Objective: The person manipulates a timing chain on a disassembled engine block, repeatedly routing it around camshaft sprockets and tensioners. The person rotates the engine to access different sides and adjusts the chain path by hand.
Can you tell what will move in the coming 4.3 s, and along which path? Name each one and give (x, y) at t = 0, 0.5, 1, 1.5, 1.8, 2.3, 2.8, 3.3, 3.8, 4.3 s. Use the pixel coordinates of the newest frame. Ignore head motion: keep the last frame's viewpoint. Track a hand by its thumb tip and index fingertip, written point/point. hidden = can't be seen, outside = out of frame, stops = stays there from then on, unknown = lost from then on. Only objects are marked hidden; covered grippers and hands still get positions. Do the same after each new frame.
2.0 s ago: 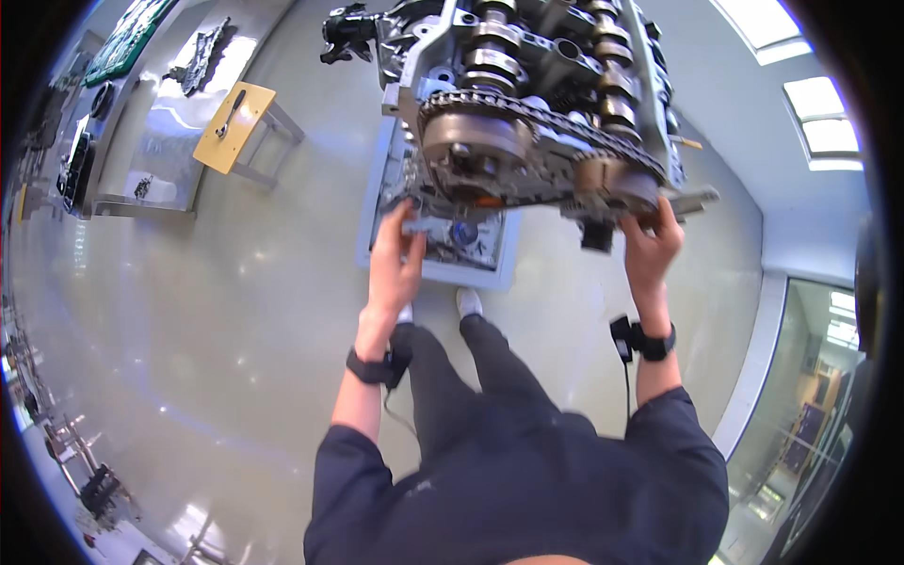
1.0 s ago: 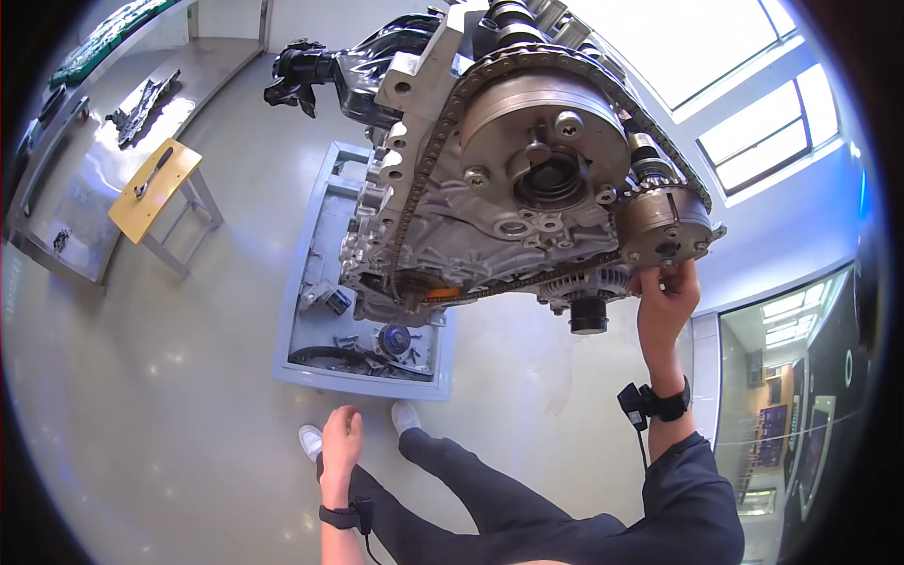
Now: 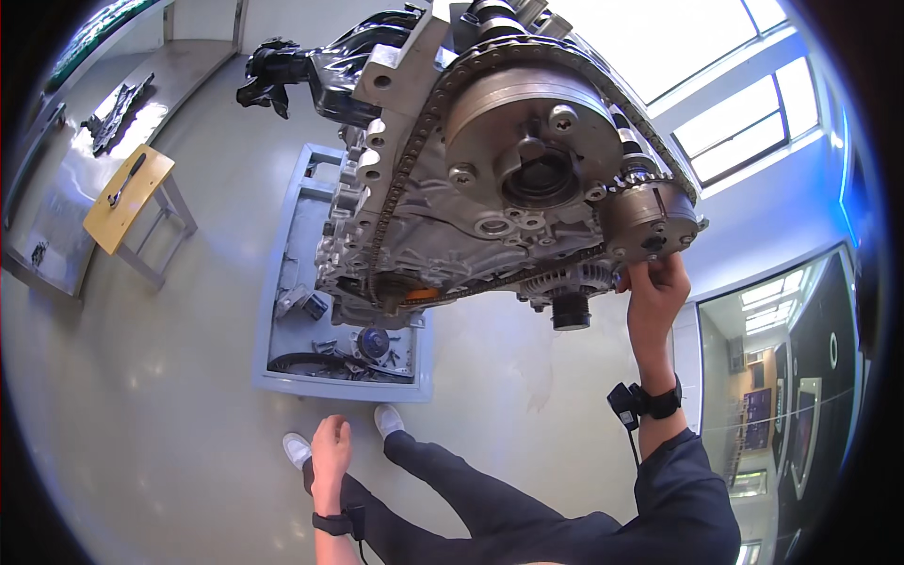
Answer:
metal timing chain: (621, 90) (612, 100) (594, 107) (579, 102) (535, 107) (572, 134) (569, 150) (607, 94) (600, 84) (579, 109)
left hand: (345, 424)/(342, 419) (350, 428)/(346, 424) (343, 439)/(339, 436) (357, 435)/(353, 434) (337, 423)/(338, 421) (535, 167)/(544, 121) (545, 121)/(546, 91) (524, 38)/(505, 27) (513, 15)/(487, 10) (491, 41)/(485, 23)
right hand: (633, 250)/(635, 243) (628, 253)/(632, 246) (625, 254)/(629, 243) (626, 254)/(629, 235) (619, 253)/(624, 232) (601, 247)/(599, 231) (591, 250)/(593, 231) (599, 231)/(607, 219) (587, 215)/(587, 214) (594, 237)/(604, 223)

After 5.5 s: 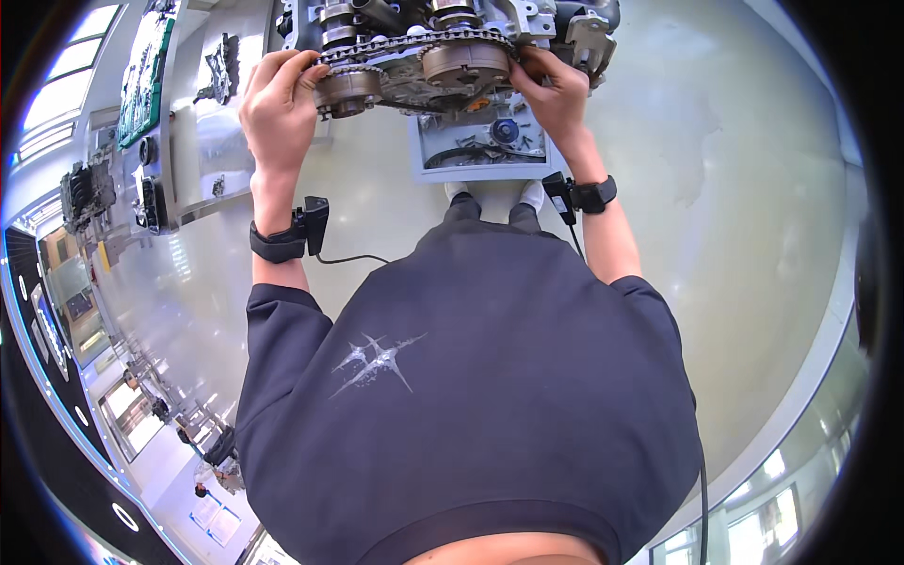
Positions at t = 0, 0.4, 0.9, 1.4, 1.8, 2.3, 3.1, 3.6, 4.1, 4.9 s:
left hand: (320, 66)/(314, 55) (322, 68)/(318, 56) (320, 70)/(314, 60) (313, 78)/(307, 68) (317, 76)/(311, 68) (321, 73)/(314, 67) (327, 74)/(320, 66) (301, 89)/(295, 72) (325, 95)/(305, 76) (316, 72)/(309, 63)
right hand: (507, 64)/(515, 51) (508, 64)/(517, 52) (508, 60)/(516, 47) (511, 53)/(518, 38) (514, 54)/(521, 39) (521, 53)/(527, 39) (525, 53)/(534, 39) (529, 53)/(534, 37) (544, 52)/(547, 37) (543, 49)/(546, 34)

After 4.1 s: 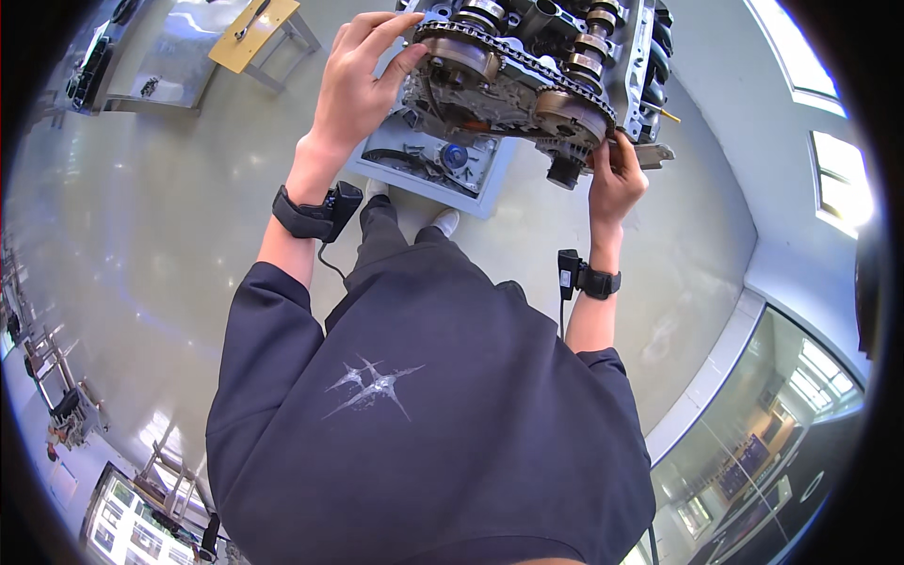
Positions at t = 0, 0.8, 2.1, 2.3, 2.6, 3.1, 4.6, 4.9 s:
metal timing chain: (523, 59) (532, 61) (586, 19) (575, 16) (559, 20) (550, 21) (536, 29) (558, 20)
left hand: (423, 48)/(424, 17) (450, 25)/(456, 11) (389, 159)/(389, 154) (389, 161)/(388, 156) (382, 161)/(383, 157) (376, 167)/(375, 163) (375, 169)/(373, 166) (380, 177)/(379, 173)
right hand: (599, 140)/(607, 131) (604, 140)/(612, 130) (622, 152)/(635, 135) (625, 151)/(636, 134) (617, 146)/(628, 132) (613, 141)/(625, 131) (604, 134)/(619, 119) (613, 148)/(628, 130)

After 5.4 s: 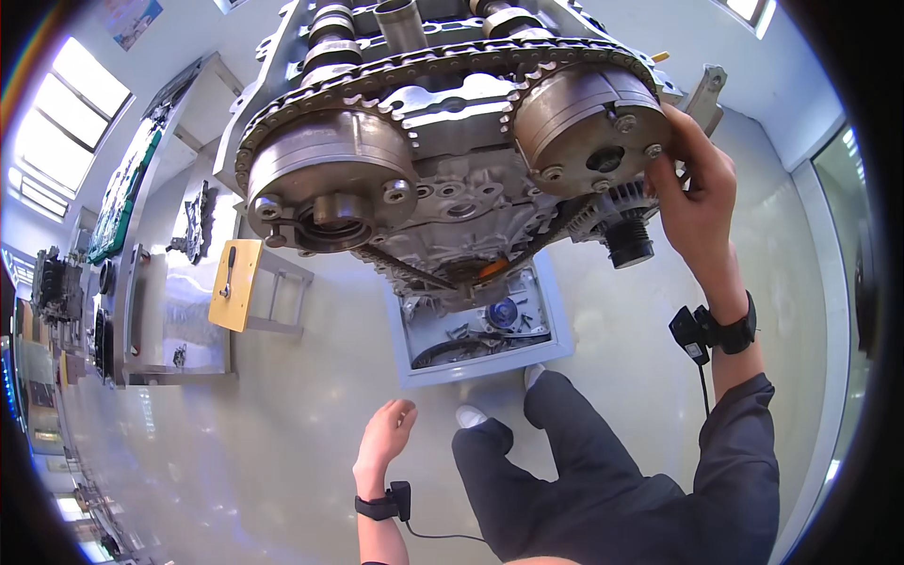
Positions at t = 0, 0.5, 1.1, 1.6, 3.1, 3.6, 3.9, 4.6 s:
metal timing chain: (445, 58) (438, 68) (469, 69) (486, 68) (462, 134) (412, 146) (422, 138) (435, 119)
flat-faced slotted camshaft sprocket: (592, 133) (592, 133) (592, 133) (592, 133) (592, 133) (569, 156) (578, 159) (574, 145)
left hand: (414, 412)/(412, 409) (420, 405)/(419, 401) (432, 407)/(431, 405) (432, 418)/(430, 416) (376, 368)/(345, 339) (537, 171)/(489, 213) (540, 136)/(515, 166) (600, 160)/(482, 171)
right hand: (647, 147)/(645, 105) (644, 148)/(642, 109) (653, 153)/(647, 109) (655, 154)/(649, 110) (627, 166)/(625, 130) (586, 173)/(588, 144) (591, 167)/(597, 137) (592, 164)/(599, 138)

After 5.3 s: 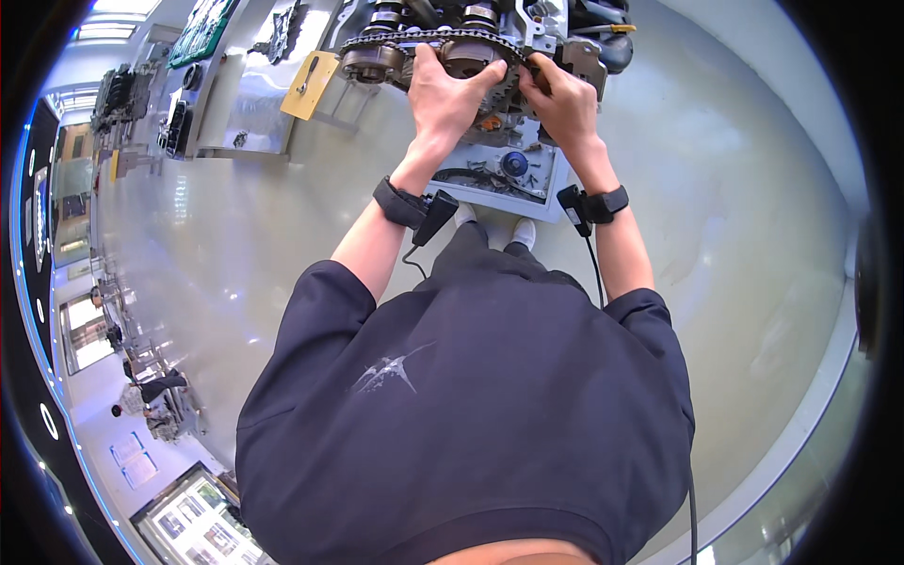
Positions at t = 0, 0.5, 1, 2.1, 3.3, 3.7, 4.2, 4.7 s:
metal timing chain: (424, 34) (427, 36) (439, 38) (477, 32) (451, 16) outside outside outside
left hand: (503, 67)/(450, 59) (508, 69)/(452, 61) (448, 88)/(427, 85) (424, 58)/(376, 65) (421, 52)/(394, 67) (444, 123)/(434, 121) (481, 202)/(479, 206) (485, 201)/(485, 205)
right hand: (520, 72)/(529, 59) (524, 72)/(532, 58) (529, 75)/(537, 62) (551, 73)/(557, 61) (417, 36)/(410, 18) (558, 25)/(549, 7) (590, 45)/(591, 35) (600, 54)/(590, 36)

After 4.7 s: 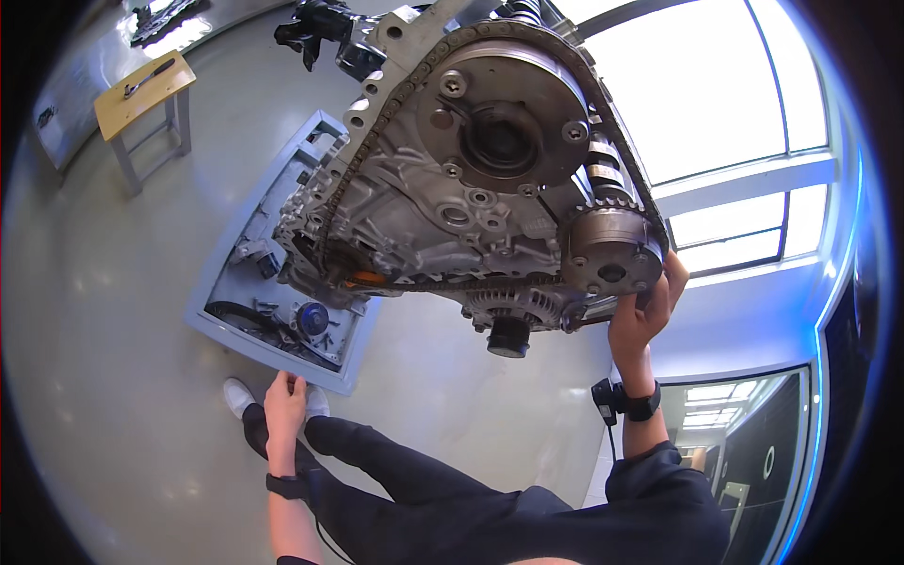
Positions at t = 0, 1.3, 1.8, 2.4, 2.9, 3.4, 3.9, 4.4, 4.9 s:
metal timing chain: (619, 124) (618, 128) (617, 126) (566, 131) (574, 153) (512, 198) (447, 197) (520, 170) (575, 161)
left hand: (299, 378)/(295, 382) (318, 400)/(314, 402) (306, 407)/(304, 410) (299, 387)/(298, 388) (353, 169)/(346, 139) (368, 122)/(370, 106) (297, 124)/(319, 106) (355, 132)/(365, 98) (400, 137)/(395, 106)
right hand: (627, 274)/(639, 256) (634, 266)/(635, 250) (635, 267)/(634, 251) (624, 273)/(631, 256) (625, 280)/(632, 246) (613, 294)/(624, 262) (610, 296)/(630, 266) (617, 288)/(627, 256) (661, 265)/(660, 233)

